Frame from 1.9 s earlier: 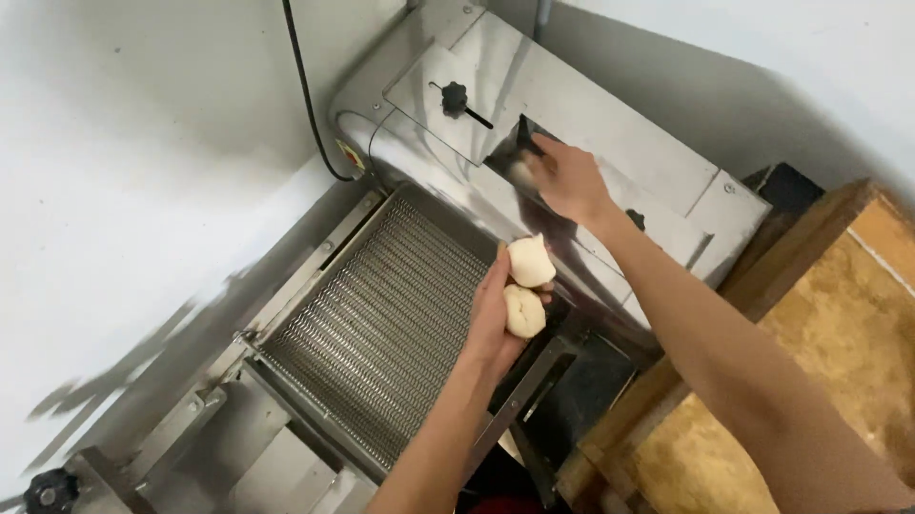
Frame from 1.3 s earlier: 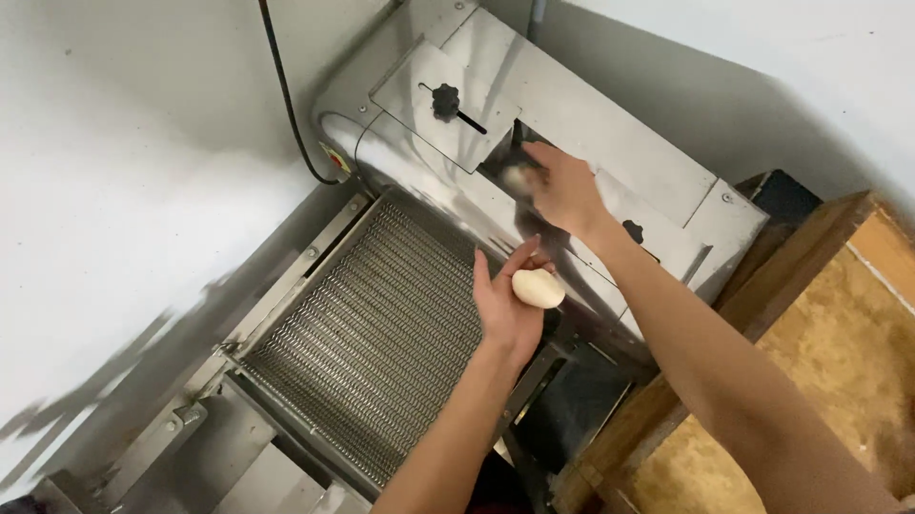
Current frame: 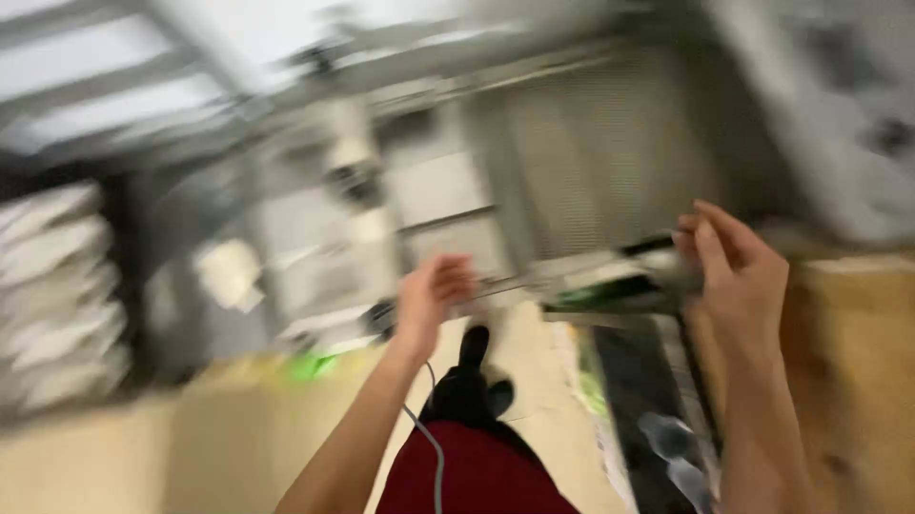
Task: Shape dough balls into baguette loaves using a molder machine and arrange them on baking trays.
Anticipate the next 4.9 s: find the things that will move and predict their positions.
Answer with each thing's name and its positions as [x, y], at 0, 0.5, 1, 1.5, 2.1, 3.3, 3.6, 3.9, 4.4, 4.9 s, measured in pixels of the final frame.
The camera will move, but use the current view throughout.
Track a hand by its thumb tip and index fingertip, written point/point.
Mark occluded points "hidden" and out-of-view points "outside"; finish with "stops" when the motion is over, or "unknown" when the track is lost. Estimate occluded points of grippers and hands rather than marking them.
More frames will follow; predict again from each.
shaped dough loaf: hidden [258, 258] [216, 256] outside outside outside stops
shaped dough loaf: hidden hidden hidden hidden hidden [54, 282] outside outside outside outside
shaped dough loaf: hidden hidden hidden hidden hidden hidden hidden hidden [219, 253] [257, 248]
left hand: [434, 256]/[464, 262] [194, 463]/[234, 438] [71, 402]/[115, 383] outside/[16, 349] outside [25, 293]/[80, 279] outside outside outside [110, 317]/[136, 306]
right hand: [703, 226]/[698, 206] [274, 269]/[279, 266] [219, 251]/[235, 229] outside outside [87, 292]/[95, 264] outside outside [208, 245]/[214, 232] [250, 256]/[261, 231]

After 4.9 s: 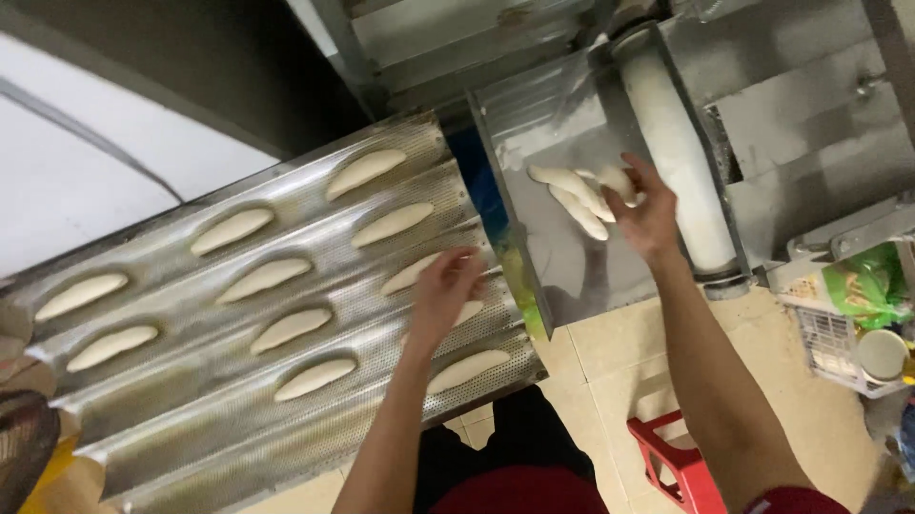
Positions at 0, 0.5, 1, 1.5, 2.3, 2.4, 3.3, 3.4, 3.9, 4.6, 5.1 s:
shaped dough loaf: [616, 181] [269, 336] [134, 397] [127, 376] stops
shaped dough loaf: hidden hidden hidden [545, 160] [241, 408] [188, 422] [156, 423] stops
shaped dough loaf: hidden hidden hidden hidden hidden hidden [581, 187] [583, 186] [526, 267] [166, 461] [182, 460]
left hand: [476, 261]/[478, 251] [248, 341]/[267, 324] [93, 403]/[93, 398] [318, 300]/[320, 287] [241, 395]/[257, 380] [190, 408]/[199, 401] [268, 362]/[251, 348] [348, 331]/[337, 314] [472, 252]/[493, 246] [180, 429]/[187, 424] [173, 455]/[169, 447]
right hand: [604, 191]/[621, 162] [283, 357]/[273, 325] [202, 369]/[187, 356] [547, 175]/[553, 156] [272, 406]/[258, 382] [225, 417]/[219, 397] [595, 196]/[601, 175] [590, 197]/[592, 178] [566, 236]/[541, 250] [229, 435]/[230, 422] [371, 316]/[370, 304]

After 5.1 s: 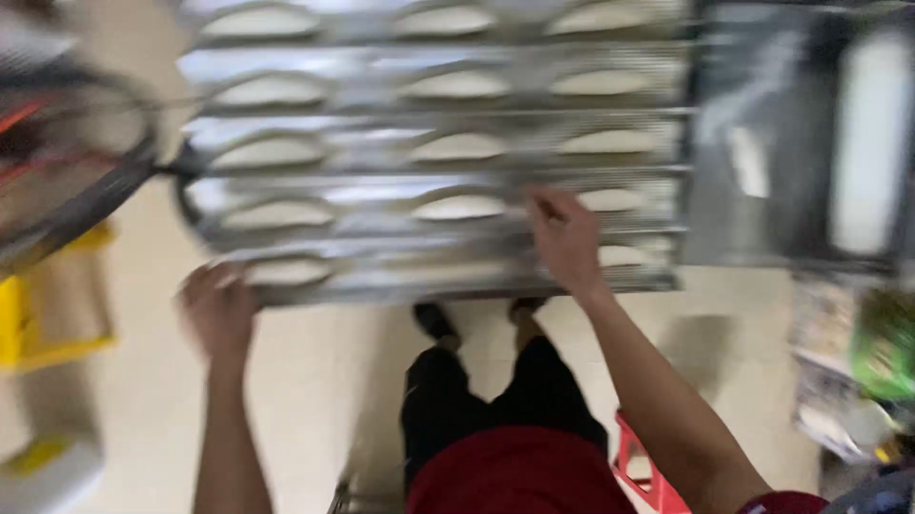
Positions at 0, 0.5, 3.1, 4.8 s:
left hand: [246, 281]/[245, 271] [546, 233]/[545, 217] unknown
right hand: [534, 205]/[532, 193] [728, 182]/[736, 168] outside unknown

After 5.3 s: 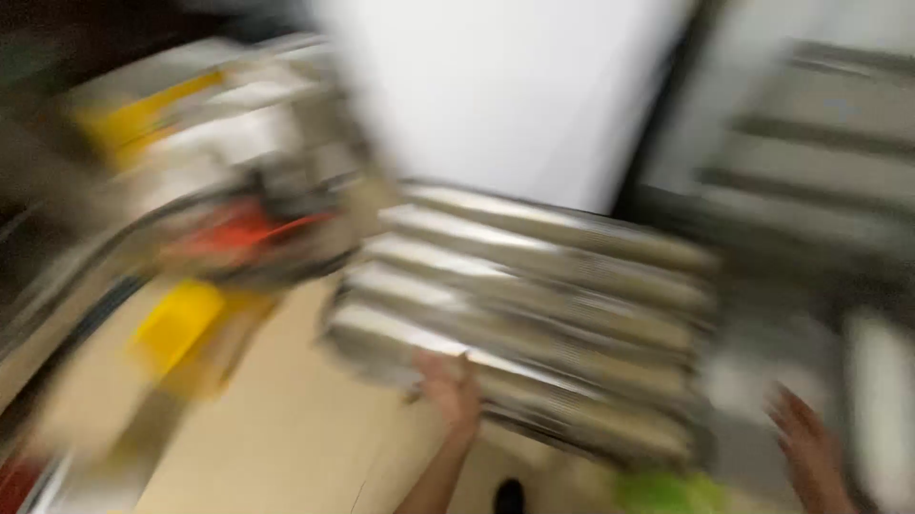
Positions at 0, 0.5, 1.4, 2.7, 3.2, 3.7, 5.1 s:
left hand: [464, 361]/[441, 357] outside unknown
right hand: [762, 391]/[759, 378] outside unknown

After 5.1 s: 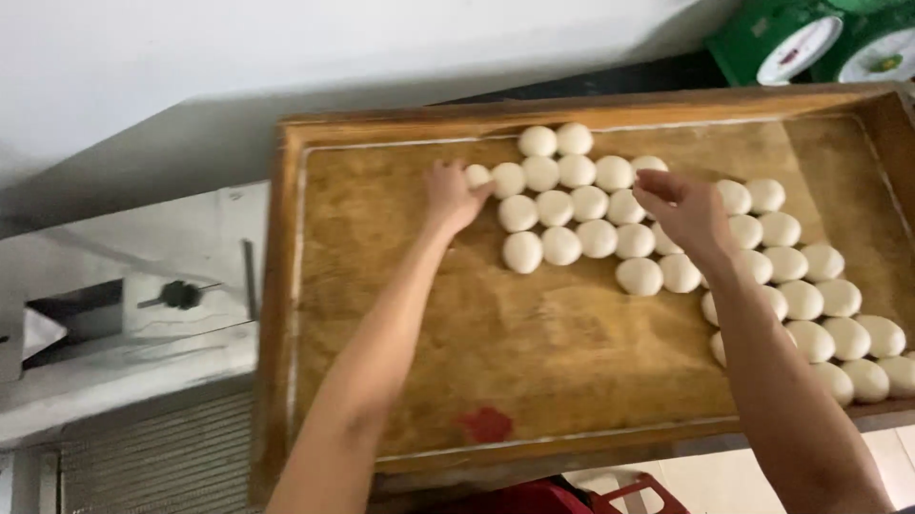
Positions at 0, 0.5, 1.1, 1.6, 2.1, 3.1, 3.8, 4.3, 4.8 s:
round dough ball: [475, 178] [392, 248] [412, 340] outside [249, 475] [143, 429] hidden hidden hidden
round dough ball: [765, 196] [706, 153] [432, 325] outside [95, 496] hidden hidden hidden hidden
round dough ball: [732, 197] [732, 197] [586, 186] [44, 473] hidden hidden hidden hidden hidden
left hand: [494, 186]/[468, 168] [377, 233]/[384, 225] [453, 336]/[423, 313] outside/[194, 473] [146, 500]/[200, 438] outside outside outside outside
right hand: [636, 189]/[638, 165] [694, 171]/[689, 140] [568, 172]/[547, 169] [119, 429]/[104, 390] [134, 482]/[135, 432] [217, 331]/[207, 289] outside outside outside

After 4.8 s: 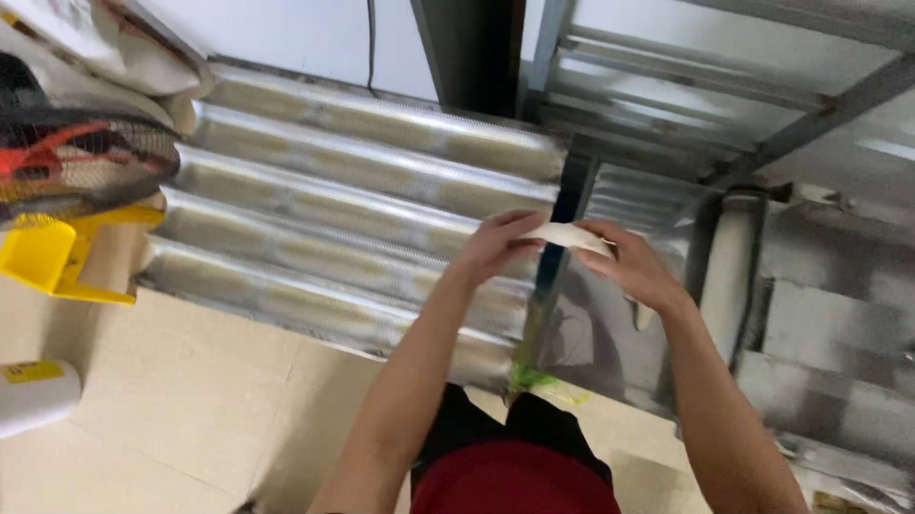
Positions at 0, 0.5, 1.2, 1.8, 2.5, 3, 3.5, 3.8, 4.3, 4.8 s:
shaped dough loaf: [566, 236] [487, 166] [503, 166] stops
shaped dough loaf: hidden hidden [678, 300] [507, 229] [491, 213] stops
shaped dough loaf: hidden hidden hidden hidden [667, 313] [540, 286] [473, 266] [487, 260] stops
shaped dough loaf: hidden hidden hidden hidden hidden [657, 297] [657, 297] [701, 318] [611, 329] [470, 299]
left hand: [535, 213]/[543, 208] [457, 151]/[453, 150] [589, 275]/[587, 273] [480, 209]/[479, 208] [586, 287]/[581, 282] [516, 265]/[513, 261] [458, 252]/[445, 245] [514, 269]/[501, 255] [584, 311]/[582, 296] [463, 290]/[451, 283]
right hand: [583, 247]/[584, 224] [539, 197]/[548, 182] [675, 304]/[700, 301] [511, 235]/[517, 217] [665, 320]/[689, 318] [551, 295]/[550, 271] [594, 286]/[595, 275] [687, 332]/[702, 329] [620, 343]/[622, 316] [541, 315]/[544, 294]

